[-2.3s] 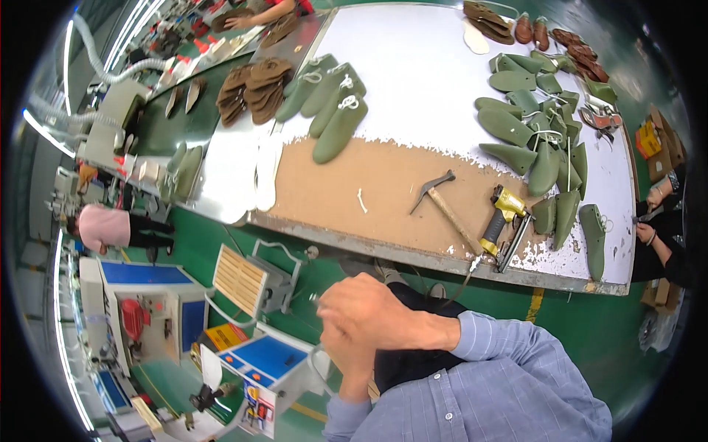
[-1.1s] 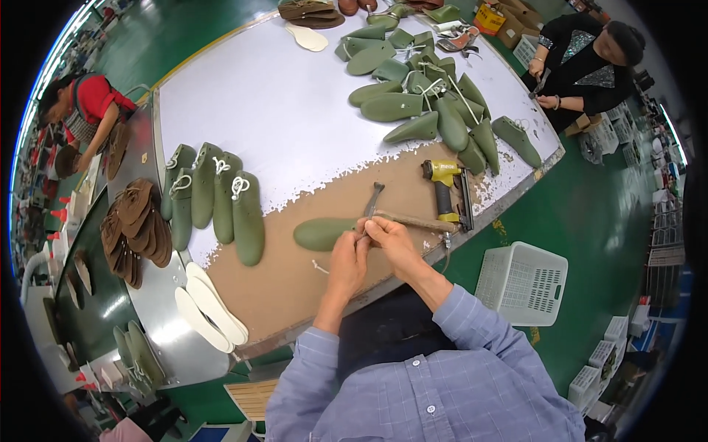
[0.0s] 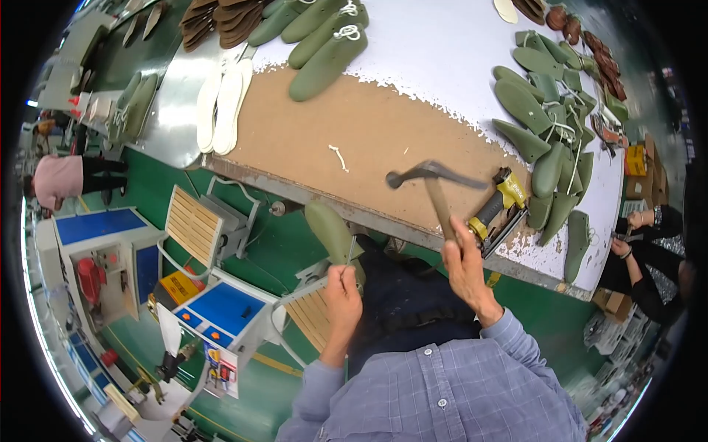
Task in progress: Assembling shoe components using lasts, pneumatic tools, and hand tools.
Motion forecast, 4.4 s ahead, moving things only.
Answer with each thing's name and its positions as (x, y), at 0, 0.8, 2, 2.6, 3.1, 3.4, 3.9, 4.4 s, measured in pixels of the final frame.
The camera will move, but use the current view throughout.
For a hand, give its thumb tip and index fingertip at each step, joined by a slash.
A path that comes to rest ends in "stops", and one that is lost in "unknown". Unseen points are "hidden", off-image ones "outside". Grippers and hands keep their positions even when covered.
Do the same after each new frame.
wooden-handled hammer: (438, 199) (385, 218) (387, 224) (434, 171) stops
green shoe last with cord: (329, 229) (340, 241) (340, 226) (331, 240) (317, 180) (382, 66) (380, 111) (386, 103)
thin metal rod: (351, 252) (362, 214) (362, 217) (352, 239) (292, 231) (396, 57) (352, 87) (328, 89)
left hand: (349, 269)/(349, 271) (363, 224)/(366, 226) (362, 224)/(363, 228) (352, 257)/(353, 256) (336, 256)/(295, 226) (349, 168)/(336, 141) (279, 201)/(286, 186) (357, 197)/(353, 163)
right hand: (446, 245)/(449, 220) (409, 253)/(405, 233) (409, 251)/(400, 234) (377, 256)/(376, 244) (298, 256)/(285, 237) (393, 68)/(362, 78) (353, 95)/(347, 102) (336, 100)/(333, 98)

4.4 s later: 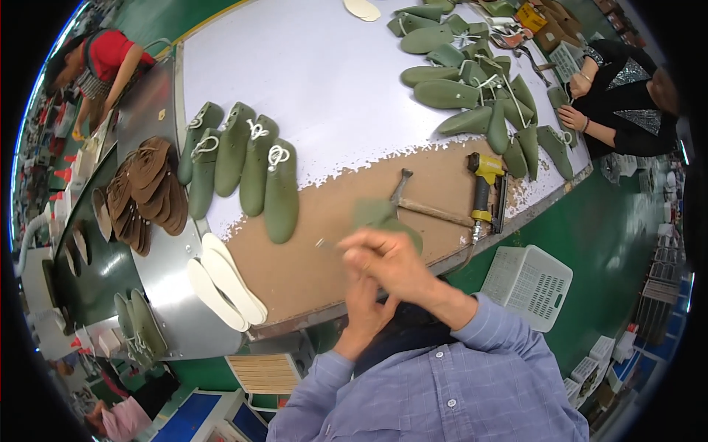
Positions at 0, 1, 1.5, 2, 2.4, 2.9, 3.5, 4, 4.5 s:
wooden-handled hammer: (426, 209) (426, 209) (426, 209) (426, 209) (426, 209) (426, 209) (420, 206) (406, 223) (407, 223)
green shoe last with cord: (382, 221) (371, 244) (352, 255) (353, 257) (354, 257) (355, 257) (353, 254) (350, 254) (348, 257)
thin metal rod: (330, 245) (371, 230) (368, 254) (370, 256) (369, 255) (376, 257) hidden hidden hidden
left hand: (397, 282)/(375, 262) (386, 252)/(373, 235) (364, 262)/(349, 246) (366, 264)/(353, 247) (366, 263)/(353, 246) (367, 266)/(355, 248) (365, 260)/(349, 247) stops
right hand: (347, 252)/(337, 247) (377, 241)/(371, 237) (379, 250)/(376, 248) (382, 253)/(387, 254) (372, 260)/(376, 254) (376, 257)/(378, 252) (439, 216)/(428, 195) (419, 249)/(413, 223) (425, 240)/(417, 223)

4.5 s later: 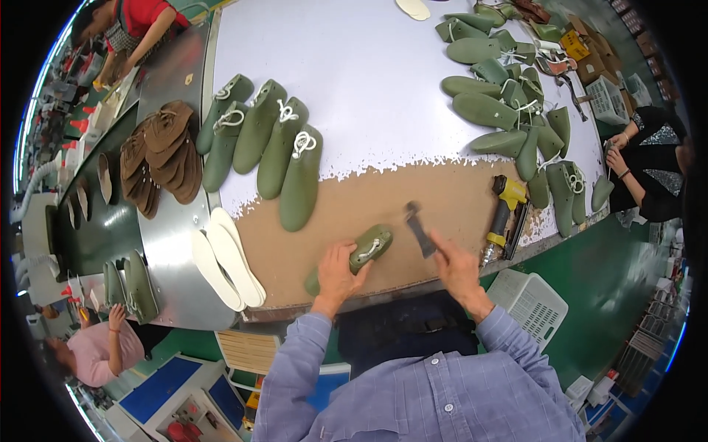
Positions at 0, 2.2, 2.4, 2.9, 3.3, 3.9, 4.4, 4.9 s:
wooden-handled hammer: (423, 234) (461, 201) stops
green shoe last with cord: (356, 255) (332, 180) stops
green shoe last with cord: hidden (362, 239) (383, 240) (364, 242) (378, 244) (384, 245) (378, 247) (385, 244)
thin metal rod: hidden hidden hidden (412, 213) (417, 226) (422, 241) (393, 224) (431, 203)
left hand: (369, 261)/(356, 245) (400, 268)/(369, 219) (407, 275)/(388, 223) (403, 256)/(385, 218) (391, 255)/(371, 234) (393, 257)/(382, 237) stops
right hand: (437, 254)/(433, 235) (390, 264)/(391, 235) (407, 238)/(401, 224) (413, 239)/(407, 235) (424, 249)/(412, 251) (429, 247)/(427, 237) (400, 237)/(405, 232) (432, 218)/(426, 208)

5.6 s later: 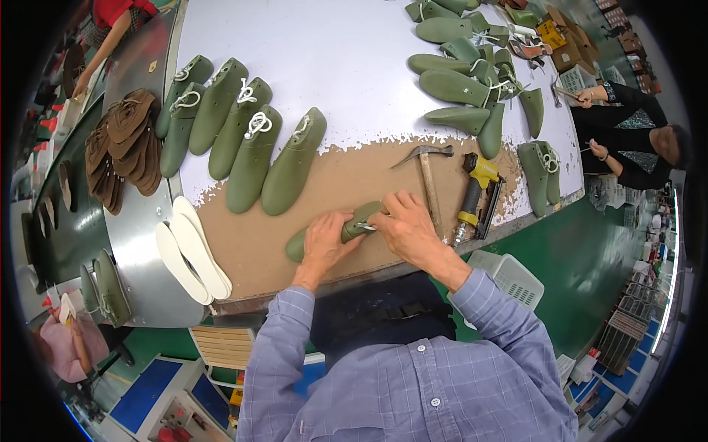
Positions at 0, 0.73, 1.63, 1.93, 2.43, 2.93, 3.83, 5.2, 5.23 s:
wooden-handled hammer: (428, 179) (432, 172) (431, 183) (431, 183) (431, 183) (431, 183) (435, 176) (399, 269) (400, 268)
green shoe last with cord: (347, 228) (347, 226) (343, 228) (339, 219) (359, 238) (341, 243) (331, 234) stops
thin metal rod: (367, 227) hidden hidden hidden (380, 308) (357, 282) (355, 272) (354, 264) (354, 265)
left hand: (358, 237)/(349, 217) (358, 235)/(347, 218) (369, 226)/(364, 222) (388, 249)/(389, 244) (386, 304)/(382, 291) (376, 286)/(369, 278) (380, 277)/(375, 277) stops
right hand: (383, 226)/(376, 222) (437, 210)/(442, 183) (452, 204)/(457, 188) (414, 222)/(393, 241) (389, 282)/(371, 292) (400, 246)/(395, 226) (440, 206)/(438, 175) (429, 277)/(420, 270) (429, 277)/(419, 270)

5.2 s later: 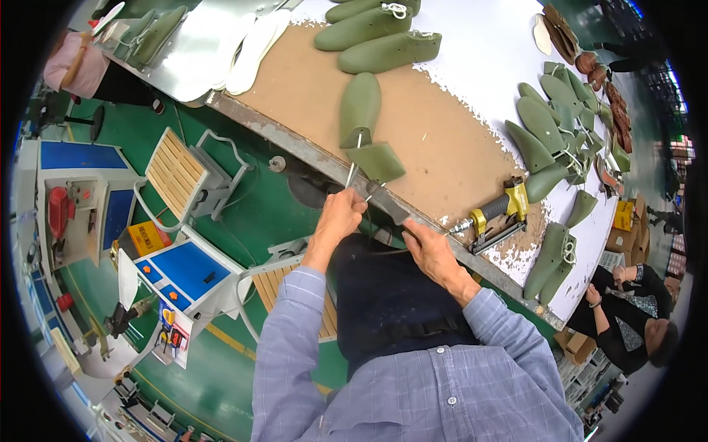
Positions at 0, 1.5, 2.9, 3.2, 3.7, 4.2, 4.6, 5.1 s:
wooden-handled hammer: (389, 207) (419, 222) (465, 177) stops
green shoe last with cord: (365, 130) (364, 128) (390, 105) (388, 93) (379, 110) (373, 116) (369, 112) (369, 111)
thin metal rod: (351, 177) (351, 174) hidden (536, 119) hidden hidden hidden hidden
left hand: (358, 203)/(355, 201) (363, 206)/(359, 207) (408, 149)/(422, 118) (401, 132)/(404, 108) (388, 146)/(394, 124) stops
right hand: (405, 241)/(404, 223) (419, 250)/(413, 226) (418, 104)/(411, 96) (528, 114)/(512, 105) (418, 125)/(415, 123) (405, 141)/(408, 135) (412, 144)/(412, 137) (405, 136)/(405, 128)

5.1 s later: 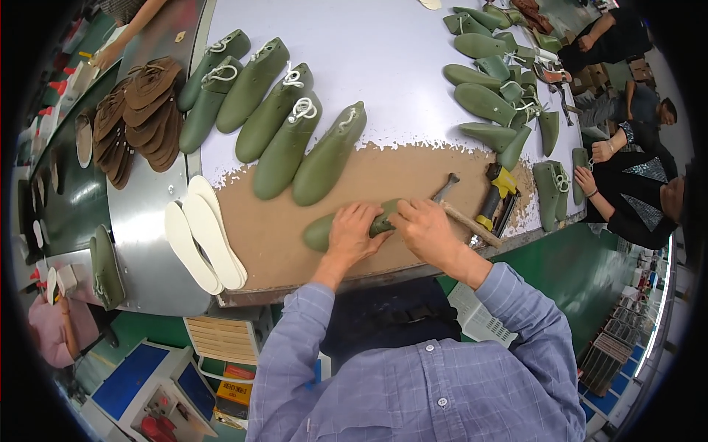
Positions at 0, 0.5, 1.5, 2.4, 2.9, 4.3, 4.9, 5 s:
wooden-handled hammer: (462, 218) (462, 218) (442, 210) (436, 196) (437, 210) (451, 187) (466, 206) (466, 206)
green shoe last with cord: (356, 224) (354, 225) (364, 226) (344, 159) (304, 133) stops
green shoe last with cord: hidden hidden hidden hidden hidden (359, 193) (395, 214) (406, 208)
left hand: (388, 233)/(379, 212) (382, 231)/(377, 210) (376, 233)/(373, 211) (351, 165)/(334, 148) (342, 176)/(332, 146) (322, 202)/(325, 190) (392, 241)/(391, 218) (408, 237)/(409, 212)
right hand: (402, 228)/(396, 222) (398, 222)/(396, 198) (445, 238)/(451, 223) (446, 220)/(450, 210) (506, 146)/(512, 144) (440, 205)/(437, 196) (399, 228)/(391, 223) (402, 250)/(391, 245)

